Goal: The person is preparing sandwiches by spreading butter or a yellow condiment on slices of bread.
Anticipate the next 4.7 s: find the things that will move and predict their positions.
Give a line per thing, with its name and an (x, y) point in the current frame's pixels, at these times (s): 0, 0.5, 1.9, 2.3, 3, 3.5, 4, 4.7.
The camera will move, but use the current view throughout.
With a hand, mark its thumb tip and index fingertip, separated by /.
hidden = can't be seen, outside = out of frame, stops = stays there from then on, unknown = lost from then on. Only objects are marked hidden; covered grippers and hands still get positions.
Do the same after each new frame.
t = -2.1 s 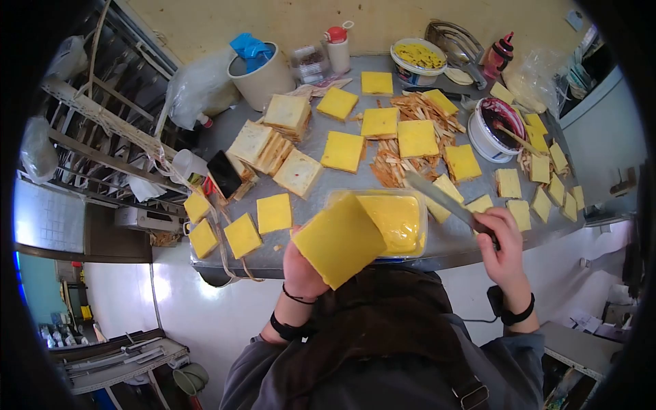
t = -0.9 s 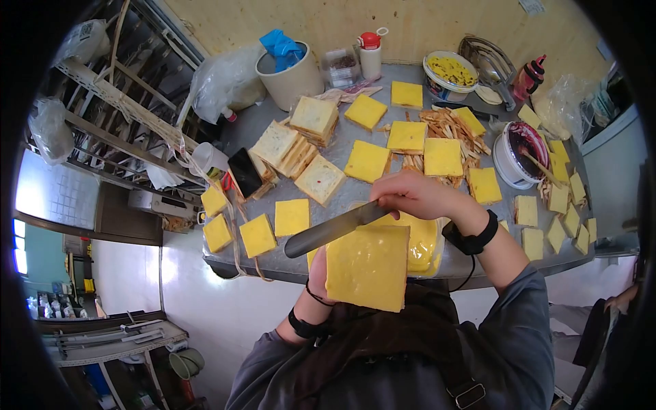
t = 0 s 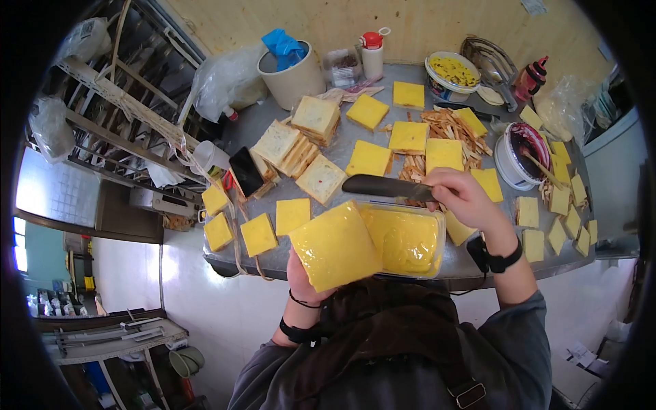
long metal spreading knife with black handle: (406, 190) (462, 247) (326, 246) (411, 195) (486, 275) (410, 274) (438, 202) (426, 209)
square sandwich fully coated in yellow spread: (335, 247) (340, 237) (303, 205) (294, 211) (333, 221) (354, 222) (370, 234) (375, 243)
left hand: (298, 237)/(332, 221) (301, 232)/(333, 212) (265, 219)/(286, 185) (262, 221)/(276, 187) (283, 219)/(313, 186) (299, 222)/(335, 199) (311, 220)/(363, 196) (310, 226)/(363, 202)
right hand: (432, 193)/(424, 194) (465, 257)/(466, 243) (357, 276)/(374, 266) (433, 235)/(435, 234) (495, 277)/(498, 281) (435, 284)/(430, 267) (453, 221)/(448, 199) (447, 227)/(437, 205)

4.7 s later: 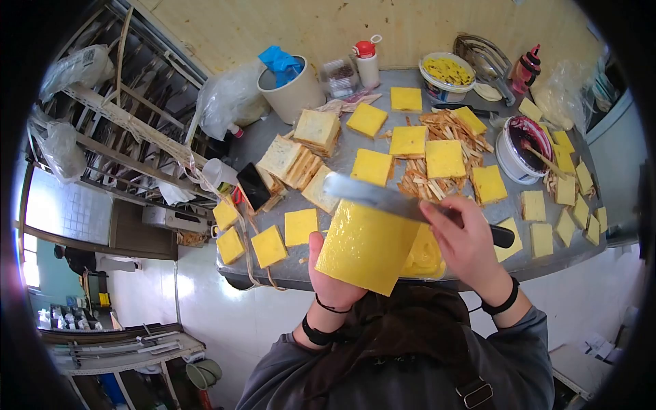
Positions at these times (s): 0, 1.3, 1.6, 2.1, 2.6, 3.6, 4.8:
long metal spreading knife with black handle: (418, 210) (443, 199) (439, 200) (443, 201) (439, 205) (471, 196) (463, 227)
square sandwich fully coated in yellow spread: (367, 245) (280, 275) (274, 274) (272, 267) (288, 265) stops
left hand: (309, 233)/(357, 208) (272, 291)/(282, 270) (268, 288)/(277, 268) (263, 277)/(271, 258) (257, 289)/(264, 278) (332, 204)/(321, 216) (315, 202)/(316, 202)
right hand: (441, 226)/(427, 206) (465, 230)/(462, 211) (461, 230)/(457, 212) (462, 232)/(462, 213) (460, 234)/(457, 215) (486, 226)/(485, 210) (482, 252)/(478, 238)

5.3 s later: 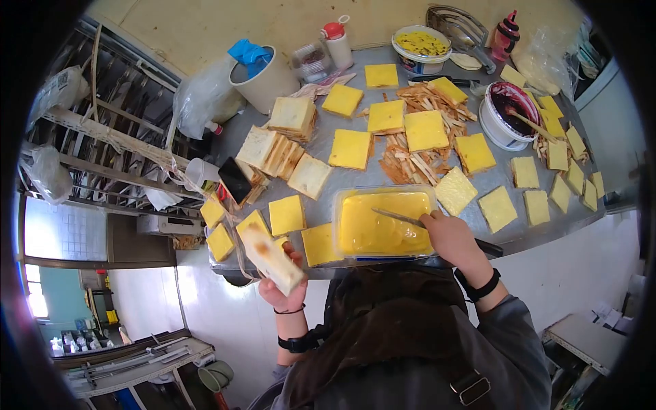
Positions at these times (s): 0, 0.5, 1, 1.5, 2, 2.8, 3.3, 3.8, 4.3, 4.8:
long metal spreading knife with black handle: (435, 229) (406, 226) (400, 242) (403, 251) (410, 236) (396, 230) (407, 238) (404, 211) (404, 200) (397, 215)
white bread sandwich with a red jam spot: (271, 258) (275, 269) (271, 273) (269, 275) (289, 254) (310, 250) (302, 236) (320, 243) (318, 252) (323, 253)
left hand: (270, 285)/(269, 245) (263, 289)/(261, 249) (261, 293)/(260, 255) (259, 298)/(260, 259) (272, 270)/(280, 240) (284, 246)/(301, 233) (277, 235)/(291, 221) (292, 242)/(309, 225) (296, 254)/(311, 227) (309, 260)/(317, 227)
right hand: (433, 230)/(427, 223) (397, 228)/(395, 222) (394, 246)/(391, 243) (394, 247)/(389, 246) (420, 237)/(412, 236) (413, 237)/(395, 232) (423, 243)/(405, 237) (420, 222)/(403, 209) (427, 215)/(417, 202) (413, 219)/(403, 209)

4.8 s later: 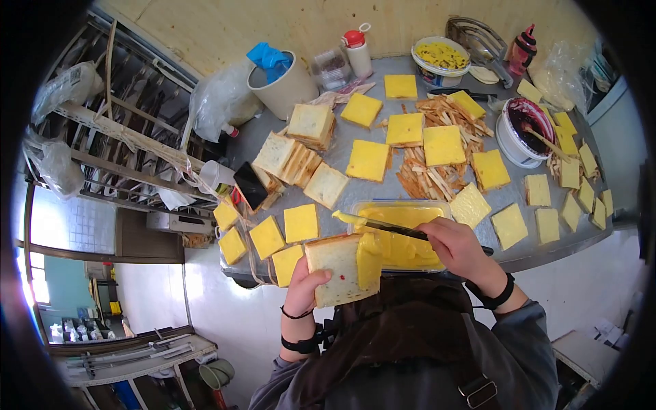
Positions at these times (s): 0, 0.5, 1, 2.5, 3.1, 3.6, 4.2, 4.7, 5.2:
long metal spreading knife with black handle: (415, 234) (410, 236) (408, 240) (400, 242) (414, 234) (407, 261) (411, 250) (390, 259) (372, 261)
white bread sandwich with a red jam spot: (342, 270) (343, 265) (343, 266) (333, 247) (320, 247) (311, 239) (299, 238) (306, 232) (308, 230)
left hand: (328, 275)/(336, 241) (327, 271)/(335, 242) (325, 266)/(333, 242) (302, 242)/(317, 227) (293, 249)/(304, 229) (283, 247)/(293, 226) (267, 252)/(281, 226) (274, 257)/(286, 222) (273, 259)/(295, 224)
right hand: (430, 239)/(421, 229) (426, 243)/(418, 232) (426, 251)/(415, 238) (416, 254)/(404, 243) (430, 244)/(417, 233) (424, 267)/(410, 257) (427, 262)/(415, 250) (405, 272)/(390, 257) (393, 276)/(380, 261)

